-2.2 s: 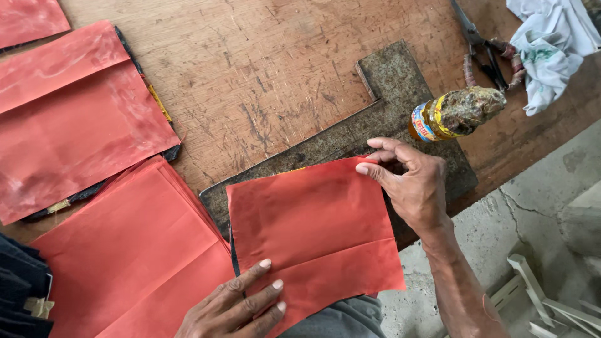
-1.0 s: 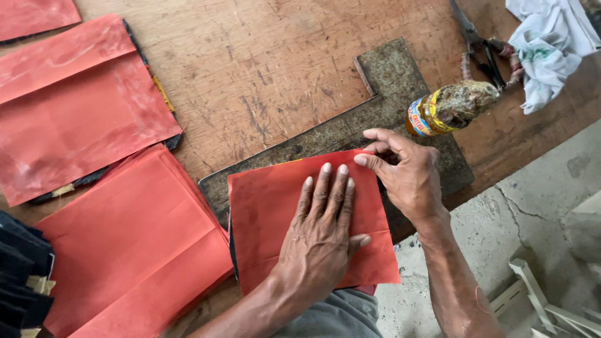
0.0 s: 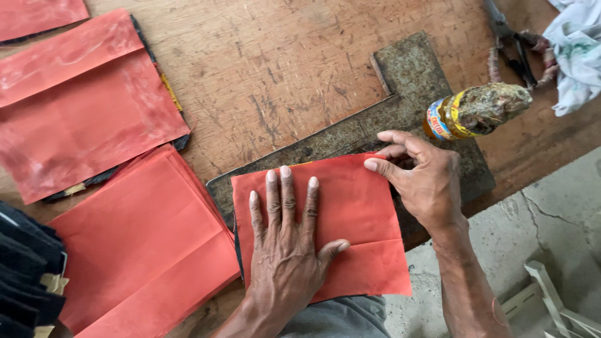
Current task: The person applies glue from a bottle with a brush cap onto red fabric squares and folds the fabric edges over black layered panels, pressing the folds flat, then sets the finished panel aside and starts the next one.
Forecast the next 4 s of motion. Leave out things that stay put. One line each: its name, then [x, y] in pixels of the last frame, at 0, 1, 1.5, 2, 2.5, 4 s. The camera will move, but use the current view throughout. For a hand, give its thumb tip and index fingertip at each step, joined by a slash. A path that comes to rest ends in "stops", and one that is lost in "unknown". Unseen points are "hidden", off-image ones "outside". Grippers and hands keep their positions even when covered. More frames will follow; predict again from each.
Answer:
red fabric-lined black panel: [319, 230] [317, 227] [311, 229] [321, 228] [319, 225] [334, 219]
left hand: [348, 240]/[309, 180] [374, 249]/[360, 187] [382, 275]/[391, 212] [323, 224]/[291, 163] [305, 224]/[294, 170] [323, 185]/[326, 144]
right hand: [370, 161]/[383, 135] [366, 162]/[383, 137] [363, 165]/[382, 135] [370, 160]/[384, 133] [303, 226]/[316, 168] [361, 136]/[365, 119]

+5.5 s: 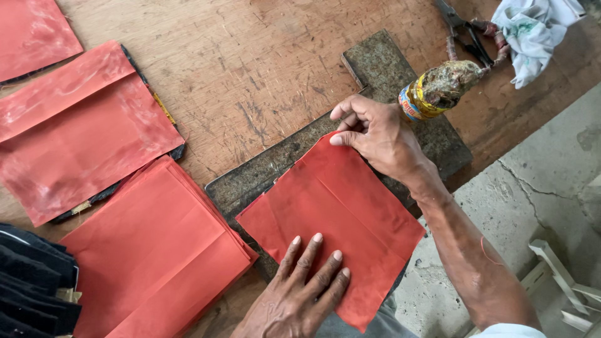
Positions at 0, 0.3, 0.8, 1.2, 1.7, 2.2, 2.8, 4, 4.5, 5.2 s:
red fabric-lined black panel: [331, 227] [336, 230] [335, 230] [334, 227] [342, 200] [342, 212] [346, 200] [340, 190] [327, 188] [333, 174]
left hand: [329, 310]/[342, 268] [335, 312]/[346, 272] [335, 312]/[346, 273] [327, 292]/[338, 249] [355, 196]/[346, 144] [348, 203]/[325, 159] [326, 162]/[296, 115] [265, 207]/[255, 182] [235, 212]/[230, 193] [254, 233]/[259, 229]
right hand: [333, 138]/[335, 117] [331, 140]/[334, 120] [330, 142]/[333, 124] [327, 144]/[329, 125] [348, 109]/[346, 101] [360, 217]/[362, 182] [351, 195]/[359, 151] [404, 189]/[411, 162] [431, 154]/[424, 140] [426, 154]/[435, 129]

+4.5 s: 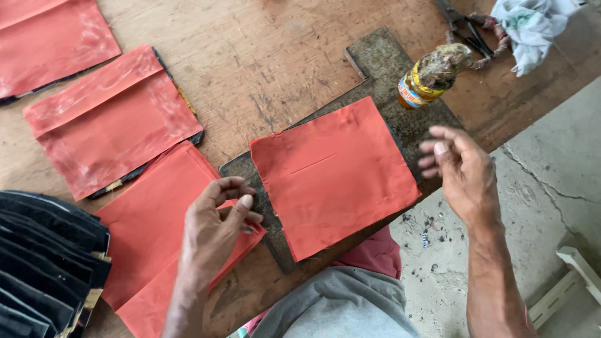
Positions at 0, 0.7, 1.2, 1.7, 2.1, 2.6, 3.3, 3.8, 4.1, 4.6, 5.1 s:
red fabric-lined black panel: [333, 177] [340, 163] [341, 164] [336, 168] [337, 168] [339, 167] [340, 187] [345, 187] [344, 187] [343, 188] [349, 187]
glue-crusted bottle with yellow label: [429, 78] [429, 78] [429, 78] [429, 78] [429, 78] [429, 78] [409, 180] [416, 214] [413, 106] [409, 102] [403, 120]
left hand: [247, 197]/[243, 181] [265, 218]/[270, 216] [276, 208]/[272, 203] [286, 238]/[274, 221] [316, 216]/[305, 182] [381, 177]/[361, 135] [368, 200]/[346, 146] [375, 199]/[350, 145] [373, 198]/[350, 146] [371, 198]/[348, 146] [377, 205]/[370, 157]
right hand: [436, 144]/[430, 132] [431, 144]/[440, 120] [431, 151]/[444, 128] [422, 142]/[456, 112] [417, 104]/[476, 63] [408, 108]/[465, 60] [387, 197]/[420, 163] [395, 222]/[412, 198] [396, 128]/[429, 101] [385, 121]/[417, 93] [383, 140]/[402, 108]

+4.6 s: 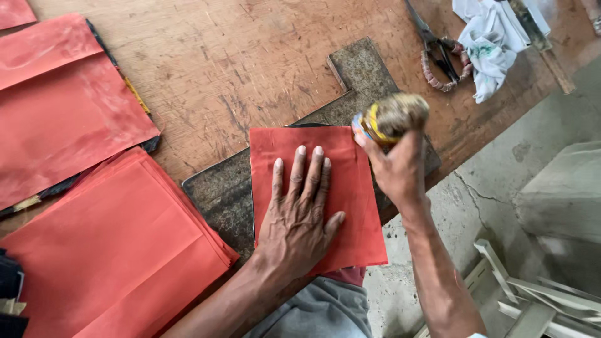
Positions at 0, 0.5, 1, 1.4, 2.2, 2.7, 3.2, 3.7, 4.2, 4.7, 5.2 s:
red fabric-lined black panel: [314, 200] [318, 199] [317, 202] [317, 200] [310, 223] [320, 236] [287, 199] [291, 170] [297, 162] [301, 164] [307, 170]
glue-crusted bottle with yellow label: [387, 120] [381, 137] [372, 139] [374, 133] [421, 186] [356, 140] [356, 113] [383, 221] [379, 138] [396, 155] [408, 210]
left hand: [343, 213]/[323, 158] [347, 219]/[343, 170] [343, 260]/[360, 214] [342, 264]/[359, 217] [303, 297]/[338, 275] [312, 303]/[339, 276] [207, 218]/[213, 182] [235, 167]/[208, 138] [244, 148]/[244, 125] [248, 147]/[249, 123] [259, 152]/[261, 129]
right hand: [358, 134]/[390, 109] [356, 153]/[376, 123] [344, 158]/[361, 122] [350, 154]/[366, 120] [391, 204]/[406, 168] [336, 161]/[359, 123] [332, 134]/[363, 96] [359, 236]/[382, 200] [359, 163]/[389, 126] [368, 171]/[390, 132] [387, 232]/[400, 197]

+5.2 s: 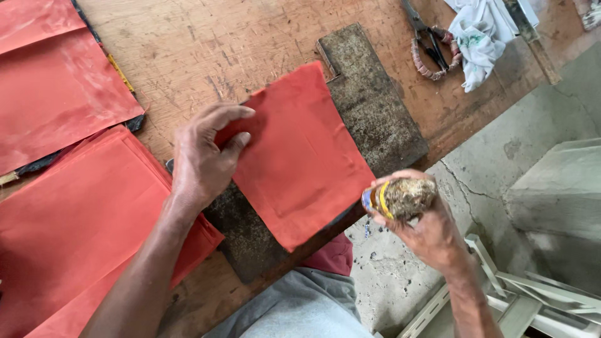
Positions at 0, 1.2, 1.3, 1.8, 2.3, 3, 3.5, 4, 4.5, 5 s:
red fabric-lined black panel: [296, 156] [302, 172] [306, 172] [302, 171] [304, 167] [306, 196] [301, 184] [307, 156] [310, 176] [311, 179]
glue-crusted bottle with yellow label: [396, 198] [370, 147] [375, 157] [391, 179] [396, 193] [383, 169] [331, 235] [394, 150] [395, 193] [385, 177]
left hand: [247, 137]/[249, 113] [258, 149]/[261, 119] [263, 147]/[267, 115] [262, 145]/[264, 113] [279, 191]/[258, 149] [264, 206]/[263, 159] [264, 176]/[283, 130] [306, 144]/[279, 98] [311, 168]/[307, 126] [313, 171]/[306, 127]
right hand: [375, 219]/[388, 185] [348, 164]/[364, 131] [350, 171]/[372, 136] [365, 193]/[383, 158] [371, 206]/[395, 172] [359, 184]/[385, 155] [319, 245]/[334, 212] [368, 168]/[391, 140] [371, 207]/[390, 178] [357, 186]/[374, 157]

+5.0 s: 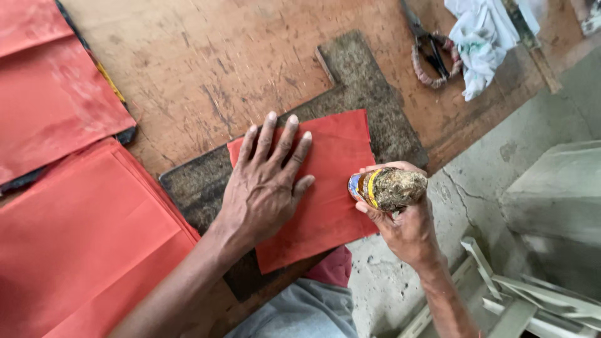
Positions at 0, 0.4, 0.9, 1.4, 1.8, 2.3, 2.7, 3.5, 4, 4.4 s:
red fabric-lined black panel: [309, 189] [308, 187] [308, 166] [296, 146] [308, 156] [314, 158] [331, 161] [334, 162] [335, 154] [342, 145]
glue-crusted bottle with yellow label: [384, 188] [386, 132] [427, 195] [361, 80] [386, 192] [402, 133] [409, 154] [402, 122] [427, 223] [391, 102]
left hand: [311, 181]/[304, 135] [311, 176]/[304, 132] [316, 157]/[312, 104] [273, 179]/[223, 127] [274, 155]/[278, 107] [334, 169]/[313, 116] [350, 164]/[335, 114] [350, 166]/[339, 116] [315, 176]/[263, 119] [313, 165]/[297, 113]
right hand: [356, 197]/[373, 167] [360, 152]/[382, 125] [396, 209]/[420, 178] [339, 101]/[364, 74] [362, 203]/[391, 175] [377, 144]/[405, 121] [382, 165]/[410, 138] [374, 138]/[403, 109] [396, 238]/[424, 204] [367, 119]/[402, 90]

